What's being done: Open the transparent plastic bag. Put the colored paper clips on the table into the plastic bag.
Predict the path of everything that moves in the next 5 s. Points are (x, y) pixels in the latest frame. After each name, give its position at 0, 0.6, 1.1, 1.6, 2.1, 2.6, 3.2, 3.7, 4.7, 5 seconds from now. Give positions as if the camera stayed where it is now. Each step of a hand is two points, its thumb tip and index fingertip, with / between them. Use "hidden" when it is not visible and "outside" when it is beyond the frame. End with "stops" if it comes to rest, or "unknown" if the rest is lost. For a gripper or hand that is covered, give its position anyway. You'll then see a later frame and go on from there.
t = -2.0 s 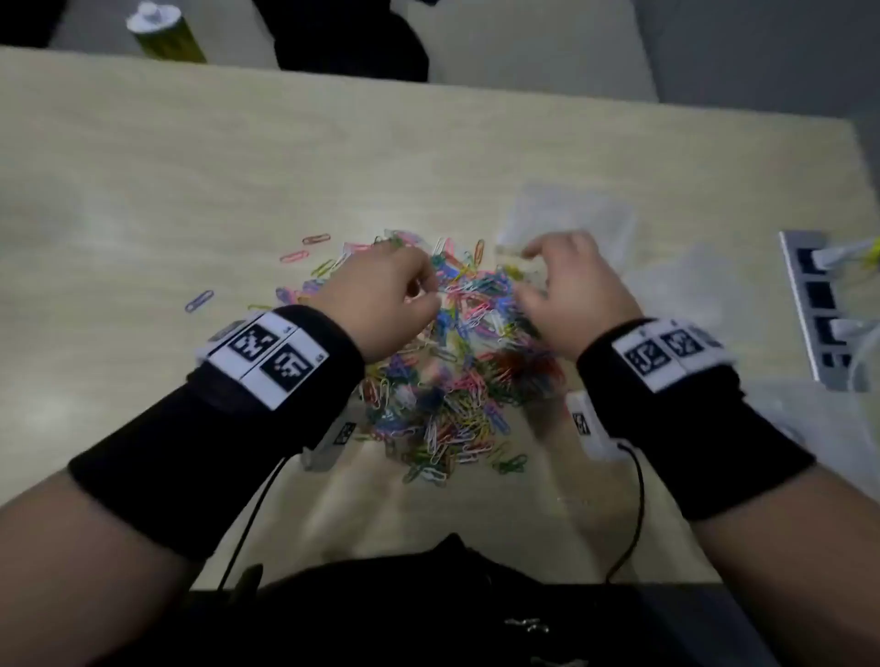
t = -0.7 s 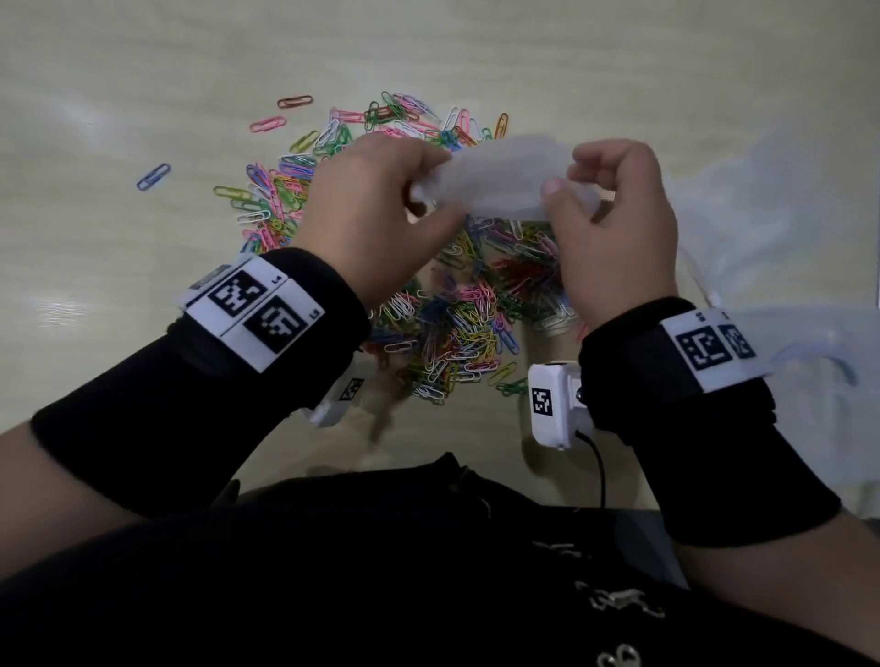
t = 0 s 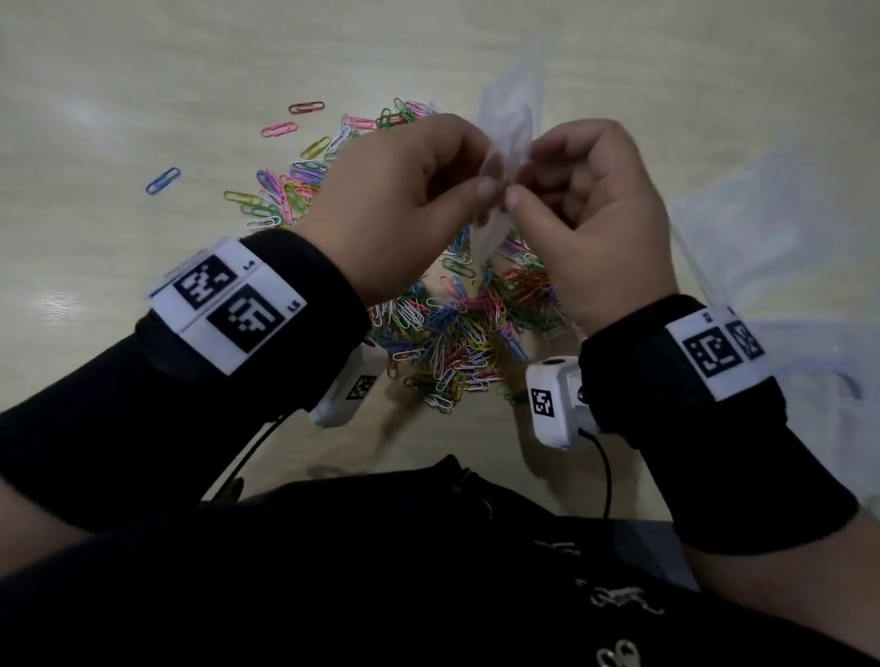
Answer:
transparent plastic bag: (506, 144) (494, 211) (478, 223) (472, 223) (482, 230) (479, 226) (473, 222) (478, 233) (464, 232) (460, 231)
bunch of colored paper clips: hidden hidden (537, 243) (555, 222) (515, 242) hidden hidden hidden hidden hidden
bunch of colored paper clips: hidden hidden hidden hidden hidden hidden (520, 251) (550, 202) hidden hidden
left hand: (488, 178)/(490, 179) (486, 161)/(497, 154) (480, 190)/(485, 208) (473, 193)/(481, 205) (475, 209)/(486, 214) (471, 199)/(483, 212) (471, 191)/(475, 206) (481, 213)/(473, 189) (442, 205)/(457, 184) (444, 196)/(454, 177)
right hand: (506, 191)/(538, 154) (495, 223)/(514, 210) (531, 261)/(545, 215) (557, 227)/(571, 220) (502, 231)/(506, 223) (521, 214)/(521, 191) (542, 257)/(527, 232) (529, 217)/(546, 197) (479, 244)/(498, 159) (516, 233)/(507, 217)

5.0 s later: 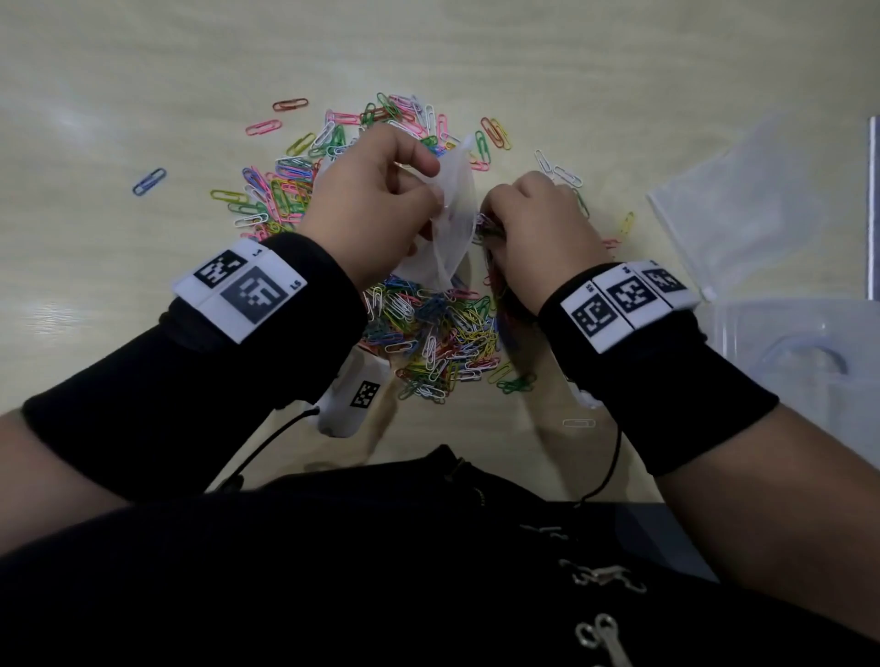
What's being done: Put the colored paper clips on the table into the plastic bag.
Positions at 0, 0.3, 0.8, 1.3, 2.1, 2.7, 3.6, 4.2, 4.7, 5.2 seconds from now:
transparent plastic bag: (444, 220) (451, 220) (458, 230) (450, 229) (452, 238) (456, 239) (450, 238) (450, 245) (453, 244) (457, 251)
bunch of colored paper clips: (488, 227) (523, 214) (493, 226) hidden hidden hidden hidden hidden hidden hidden
bunch of colored paper clips: hidden hidden hidden hidden (512, 256) (473, 249) hidden hidden hidden hidden
bunch of colored paper clips: hidden hidden hidden hidden hidden hidden (564, 306) (518, 273) (524, 224) (488, 231)
left hand: (427, 186)/(436, 166) (444, 192)/(438, 175) (452, 202)/(451, 173) (429, 212)/(440, 192) (437, 221)/(443, 202) (442, 219)/(449, 190) (427, 218)/(438, 197) (430, 221)/(440, 205) (437, 218)/(444, 197) (443, 223)/(452, 197)
right hand: (502, 222)/(493, 207) (512, 215)/(515, 200) (474, 212)/(479, 220) (586, 200)/(605, 171) (531, 255)/(512, 244) (474, 217)/(472, 199) (547, 322)/(598, 247) (504, 293)/(521, 248) (515, 249)/(523, 230) (457, 266)/(467, 254)

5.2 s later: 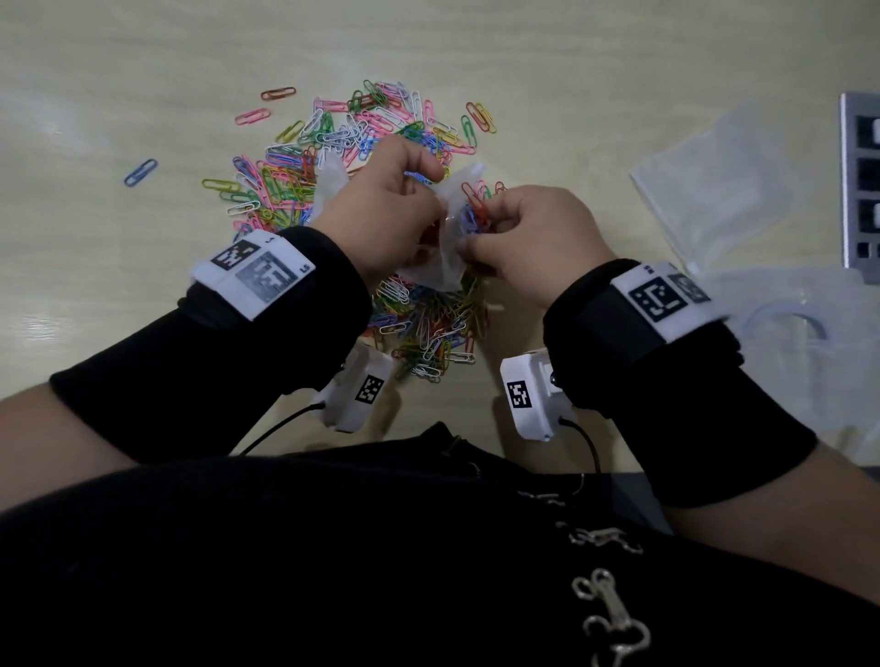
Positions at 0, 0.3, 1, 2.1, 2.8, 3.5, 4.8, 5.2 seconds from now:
transparent plastic bag: (447, 230) (444, 220) (440, 218) (332, 181) (393, 225) (406, 217) stops
bunch of colored paper clips: hidden hidden hidden hidden (458, 240) (445, 218) hidden hidden
bunch of colored paper clips: hidden hidden hidden hidden hidden hidden (444, 277) (477, 247)
left hand: (433, 203)/(440, 175) (422, 193)/(429, 168) (420, 194)/(430, 173) (281, 119)/(287, 108) (381, 194)/(378, 182) (404, 180)/(400, 157) (397, 184)/(397, 173) (411, 204)/(405, 185)
right hand: (448, 245)/(457, 233) (481, 211)/(472, 178) (523, 224)/(512, 216) (487, 199)/(475, 195) (469, 240)/(458, 221) (425, 213)/(431, 207) (450, 296)/(445, 255) (475, 256)/(471, 236)

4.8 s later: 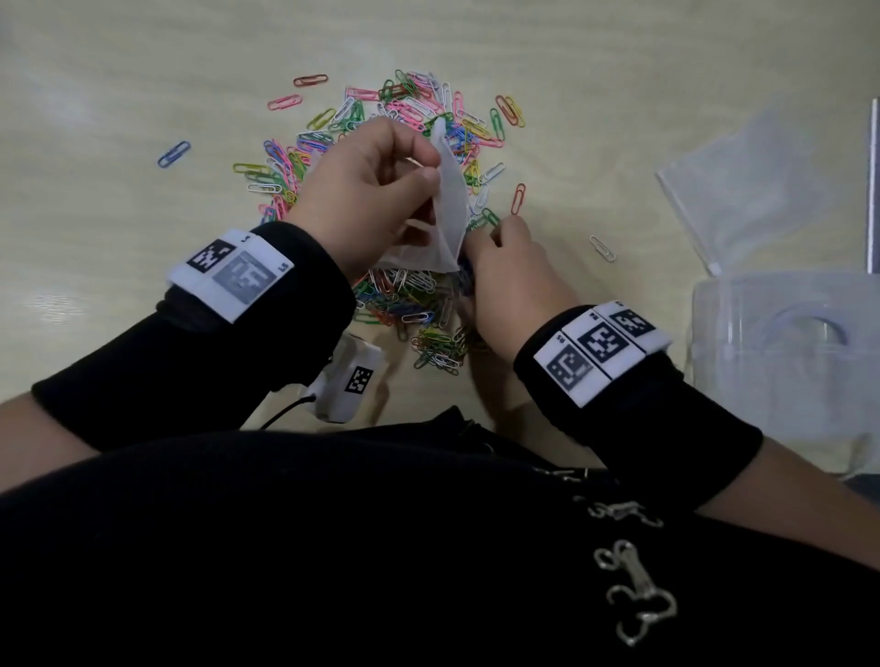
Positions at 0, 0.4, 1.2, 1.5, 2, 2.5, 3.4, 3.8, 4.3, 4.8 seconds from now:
transparent plastic bag: (436, 206) (439, 206) (448, 211) (448, 208) (451, 201) (415, 180) (426, 191) (449, 201) (459, 213) (461, 200)
bunch of colored paper clips: (467, 268) (502, 240) (483, 194) (472, 194) hidden hidden hidden hidden hidden hidden
bunch of colored paper clips: hidden hidden hidden hidden hidden hidden (482, 229) (516, 182) (487, 200) hidden
left hand: (429, 174)/(432, 163) (442, 194)/(437, 175) (448, 201)/(450, 198) (448, 191)/(451, 191) (461, 175)/(462, 174) (391, 160)/(402, 162) (419, 172)/(421, 171) (449, 178)/(448, 179) (461, 192)/(460, 193) (455, 178)/(461, 180)
right hand: (473, 288)/(469, 247) (500, 248)/(496, 229) (463, 216)/(466, 200) (484, 200)/(460, 159) (471, 185)/(467, 162) (510, 144)/(499, 121) (495, 226)/(477, 207) (498, 178)/(505, 160) (479, 204)/(478, 202) (472, 182)/(496, 216)

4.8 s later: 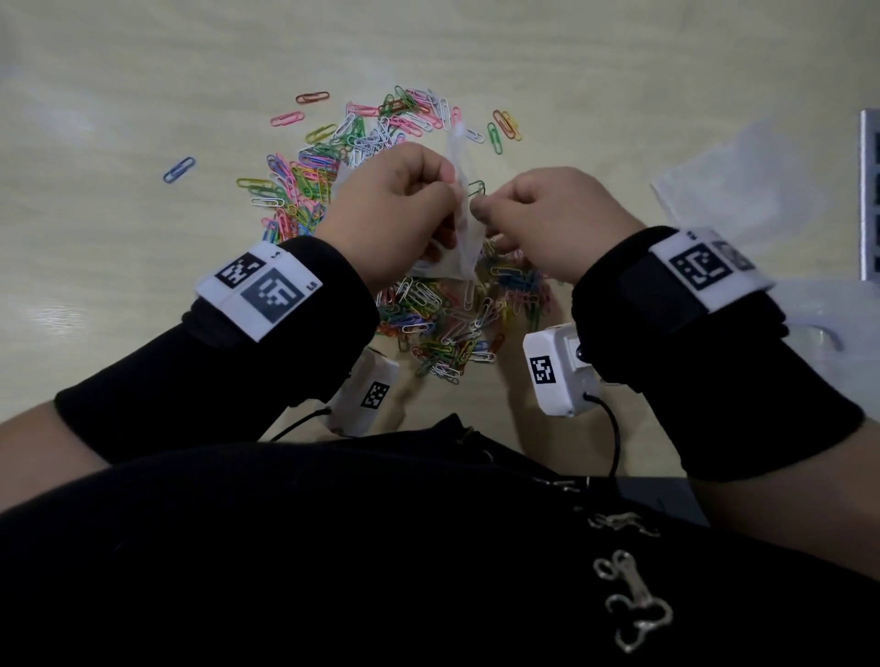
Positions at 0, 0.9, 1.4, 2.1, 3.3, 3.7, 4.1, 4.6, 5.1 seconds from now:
transparent plastic bag: (461, 213) (457, 158) (446, 153) (373, 200) (432, 233) (440, 229) (437, 237) (441, 236) (432, 233)
bunch of colored paper clips: hidden hidden hidden hidden (496, 252) (509, 241) (476, 228) hidden hidden
left hand: (455, 192)/(461, 193) (421, 137)/(430, 126) (388, 108)/(381, 61) (344, 145)/(348, 114) (438, 208)/(426, 170) (445, 212)/(440, 219) (437, 184)/(437, 206) (434, 199)/(435, 219) (422, 190)/(419, 211)
right hand: (471, 195)/(495, 228) (500, 144)/(512, 172) (509, 143)/(513, 170) (400, 385)/(357, 326) (501, 269)/(501, 230) (503, 235)/(509, 228) (469, 220)/(471, 209) (476, 194)/(451, 186) (486, 272)/(472, 236)

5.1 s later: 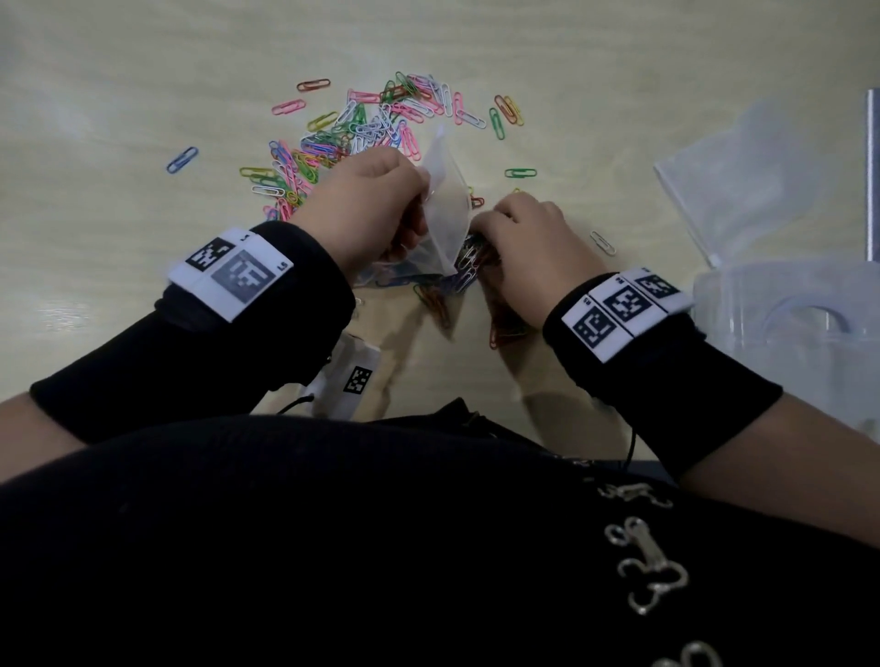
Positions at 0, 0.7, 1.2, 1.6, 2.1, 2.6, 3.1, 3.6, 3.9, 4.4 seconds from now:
transparent plastic bag: (435, 217) (446, 225) (452, 228) (452, 224) (452, 226) (451, 225) (451, 224) (445, 220) stops
bunch of colored paper clips: (478, 250) (504, 155) (478, 195) hidden hidden hidden hidden hidden hidden hidden
bunch of colored paper clips: hidden hidden hidden (533, 299) (509, 251) (506, 192) hidden hidden hidden hidden
bunch of colored paper clips: hidden hidden hidden hidden hidden hidden hidden hidden (477, 259) (516, 216)
left hand: (424, 175)/(422, 195) (445, 182)/(446, 203) (452, 191)/(452, 211) (446, 189)/(447, 211) (442, 190)/(445, 211) (445, 189)/(449, 209) (446, 186)/(446, 207) (440, 179)/(438, 201) (418, 170)/(418, 185) (433, 171)/(431, 193)
right hand: (489, 258)/(474, 223) (489, 187)/(499, 165) (476, 229)/(466, 223) (517, 250)/(546, 217) (524, 259)/(522, 237) (488, 212)/(503, 200) (509, 154)/(486, 156) (511, 168)/(492, 185) (464, 286)/(466, 216) (508, 217)/(501, 212)

